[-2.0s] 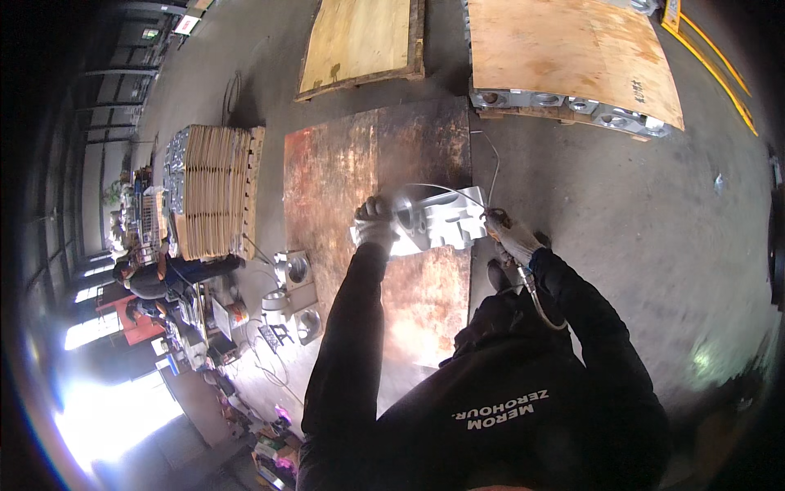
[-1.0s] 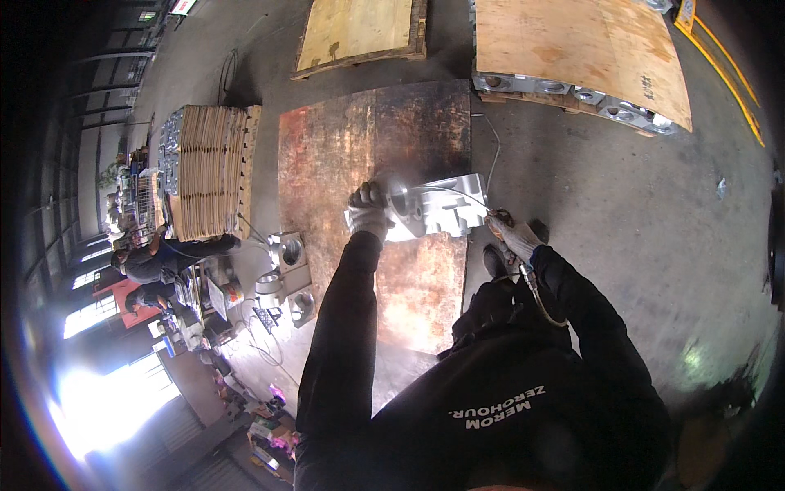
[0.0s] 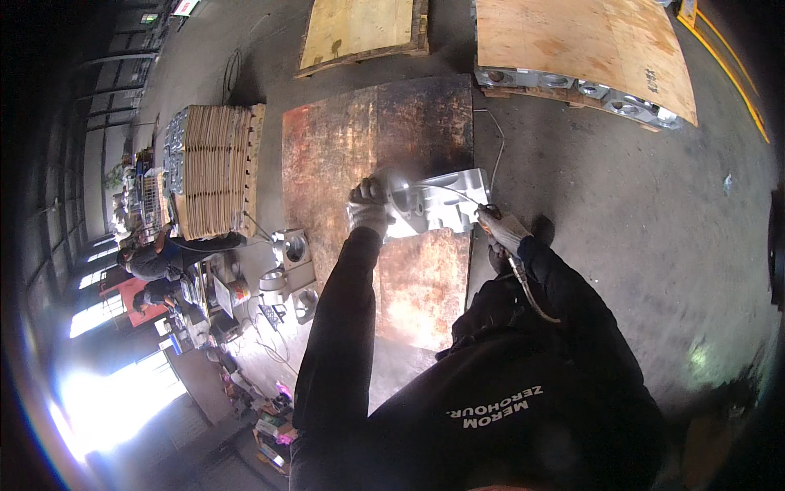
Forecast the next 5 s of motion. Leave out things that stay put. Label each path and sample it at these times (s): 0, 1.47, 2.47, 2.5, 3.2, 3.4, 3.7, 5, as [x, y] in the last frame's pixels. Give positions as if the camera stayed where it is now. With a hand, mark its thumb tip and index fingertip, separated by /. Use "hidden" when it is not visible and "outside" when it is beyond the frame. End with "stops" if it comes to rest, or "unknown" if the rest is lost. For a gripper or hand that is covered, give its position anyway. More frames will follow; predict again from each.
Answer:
air blow gun with long curved nozzle: [486, 212] [538, 244] [570, 222] [568, 224] [567, 218] [559, 221] [554, 213] [580, 215]
left hand: [389, 219]/[373, 180] [398, 201]/[380, 170] [387, 233]/[363, 184] [388, 233]/[364, 183] [373, 236]/[355, 191] [381, 233]/[361, 184] [381, 235]/[360, 187] [351, 195]/[346, 193]
right hand: [479, 213]/[487, 233] [537, 253]/[558, 239] [566, 228]/[568, 244] [564, 229]/[567, 246] [563, 219]/[561, 232] [553, 222]/[557, 238] [549, 212]/[554, 228] [576, 211]/[576, 218]

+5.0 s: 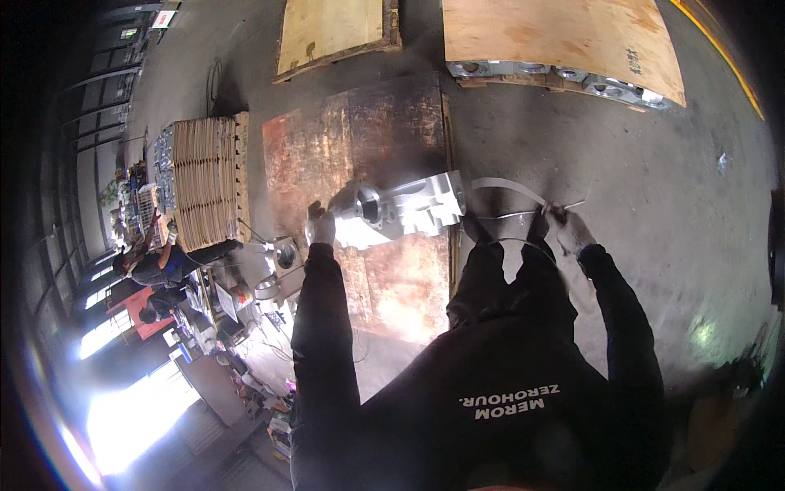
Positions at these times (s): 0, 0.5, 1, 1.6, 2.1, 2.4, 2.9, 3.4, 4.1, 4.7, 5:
silver cast metal housing: [392, 211] [382, 208] [391, 199] [386, 201] [382, 206] [392, 230] [385, 236] stops
air blow gun with long curved nozzle: [554, 212] [538, 228] [391, 171] [356, 169] [326, 184] [341, 185] [428, 273] [427, 275] [443, 313] [421, 295] [453, 282]
left hand: [328, 205]/[324, 203] [323, 173]/[324, 187] [334, 206]/[339, 214] [445, 243]/[431, 235] [432, 254]/[428, 247] [427, 285]/[425, 279] [469, 367]/[462, 358] [437, 358]/[426, 351] [442, 352]/[440, 345] [464, 373]/[461, 367] [457, 374]/[456, 367]
right hand: [550, 209]/[551, 215] [529, 230]/[529, 219] [386, 182]/[401, 161] [356, 174]/[361, 161] [330, 191]/[325, 173] [342, 194]/[339, 172] [433, 282]/[434, 259] [430, 286]/[435, 262] [451, 322]/[450, 309] [427, 301]/[424, 284] [456, 293]/[463, 272]

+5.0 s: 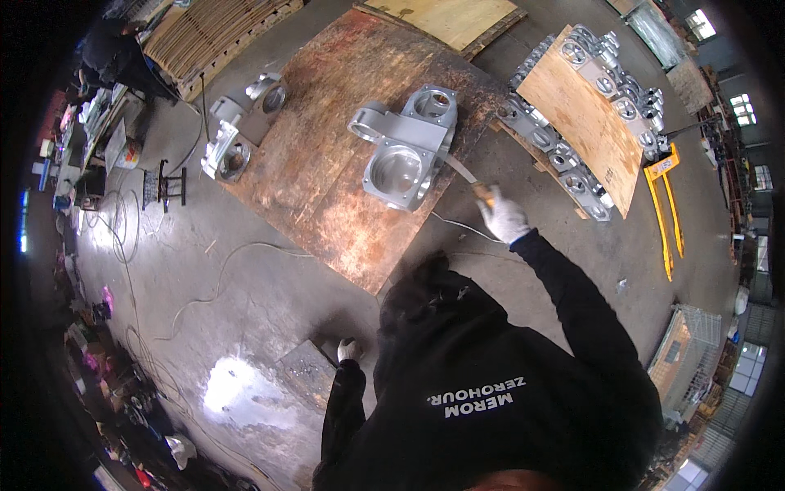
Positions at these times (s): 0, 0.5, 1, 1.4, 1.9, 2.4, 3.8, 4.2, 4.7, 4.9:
air blow gun with long curved nozzle: [482, 193] [472, 182] [495, 198] [471, 265] [453, 257] [451, 264] [449, 256] [468, 251] [465, 244] [461, 243]
left hand: [355, 340]/[353, 333] [332, 321]/[332, 314] [308, 328]/[310, 323] [330, 277]/[331, 267] [304, 286]/[306, 278] [314, 276]/[316, 266] [322, 287]/[322, 278] [335, 276]/[337, 267] [328, 288]/[328, 278] [331, 288]/[330, 278]
right hand: [483, 201]/[494, 189] [464, 180]/[464, 183] [491, 199]/[487, 200] [469, 264]/[462, 263] [448, 258]/[441, 264] [442, 259]/[434, 269] [443, 251]/[437, 260] [460, 247]/[455, 253] [462, 240]/[453, 253] [459, 239]/[449, 250]

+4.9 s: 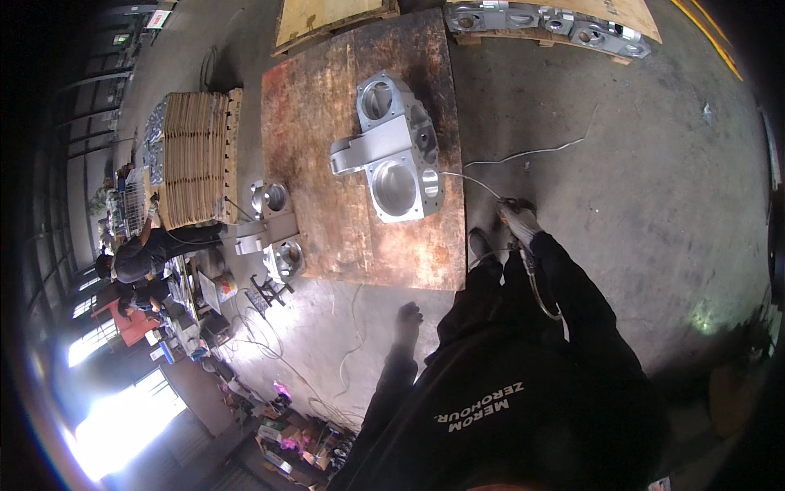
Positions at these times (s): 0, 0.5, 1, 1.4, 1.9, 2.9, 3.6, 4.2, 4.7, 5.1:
air blow gun with long curved nozzle: [507, 204] [517, 197] [504, 192] [509, 179] [498, 170] [492, 147] [488, 144] [496, 136] [497, 125] [484, 130]
left hand: [418, 312]/[415, 303] [417, 310]/[413, 300] [417, 311]/[415, 302] [426, 306]/[422, 297] [440, 308]/[435, 300] [414, 277]/[411, 268] [413, 264]/[413, 257] [423, 266]/[421, 260] [420, 256]/[419, 250] [421, 273]/[419, 267]
right hand: [500, 203]/[500, 216] [508, 199]/[507, 198] [495, 194]/[497, 201] [505, 183]/[505, 185] [489, 172]/[495, 182] [483, 144]/[488, 156] [484, 140]/[490, 158] [490, 135]/[495, 153] [488, 122]/[492, 135] [478, 130]/[487, 146]

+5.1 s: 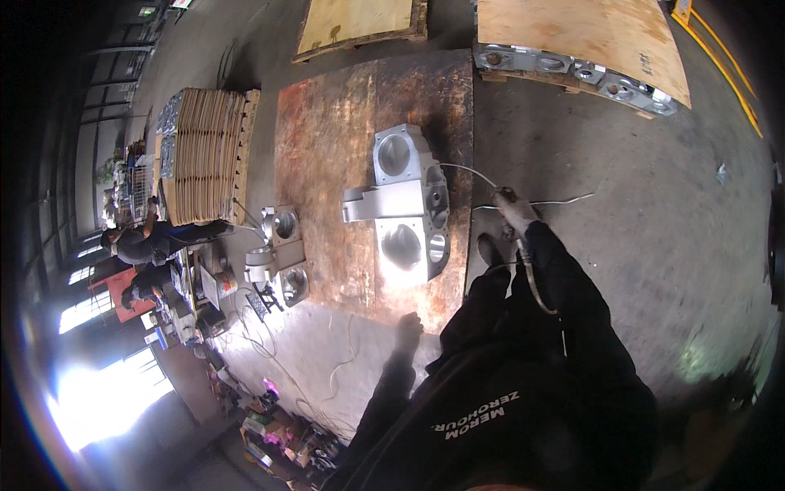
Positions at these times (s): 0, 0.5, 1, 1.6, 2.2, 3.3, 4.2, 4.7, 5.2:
air blow gun with long curved nozzle: [504, 195] [521, 211] [519, 195] [517, 203] [510, 204] [506, 220] [515, 254] [512, 257] [502, 249]
left hand: [420, 320]/[419, 313] [423, 302]/[423, 294] [424, 311]/[422, 305] [421, 313]/[420, 305] [440, 327]/[437, 320] [429, 341]/[426, 334] [430, 332]/[426, 325] [421, 331]/[420, 323] [417, 330]/[416, 323]
right hand: [498, 195]/[503, 211] [516, 208]/[515, 209] [507, 197]/[510, 210] [507, 205]/[510, 218] [502, 201]/[500, 209] [497, 218]/[499, 225] [510, 256]/[513, 265] [501, 257]/[505, 267] [494, 250]/[498, 258]

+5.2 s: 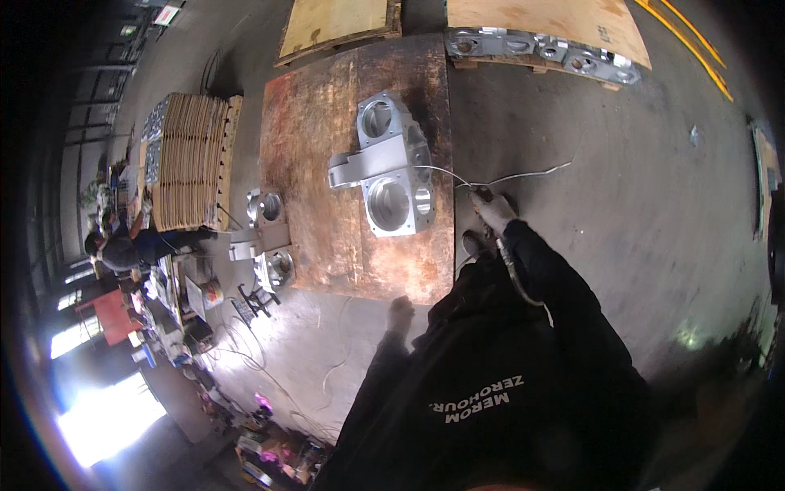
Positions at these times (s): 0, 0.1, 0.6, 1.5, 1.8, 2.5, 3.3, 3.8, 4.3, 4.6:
air blow gun with long curved nozzle: [481, 195] [485, 195] [493, 206] [477, 209] [493, 218] [504, 213] [485, 150] [472, 97] [431, 76] [425, 87]
left hand: [409, 305]/[406, 298] [409, 303]/[405, 296] [409, 299]/[407, 293] [406, 298]/[405, 290] [410, 300]/[409, 295] [417, 292]/[415, 286] [422, 277]/[416, 270] [372, 218]/[377, 219] [350, 193]/[358, 181] [340, 198]/[347, 189]
right hand: [473, 196]/[478, 205] [478, 197]/[481, 207] [483, 206]/[488, 219] [473, 209]/[476, 225] [487, 216]/[487, 221] [499, 212]/[499, 215] [479, 154]/[481, 155] [472, 104]/[470, 100] [429, 84]/[438, 69] [426, 92]/[428, 75]

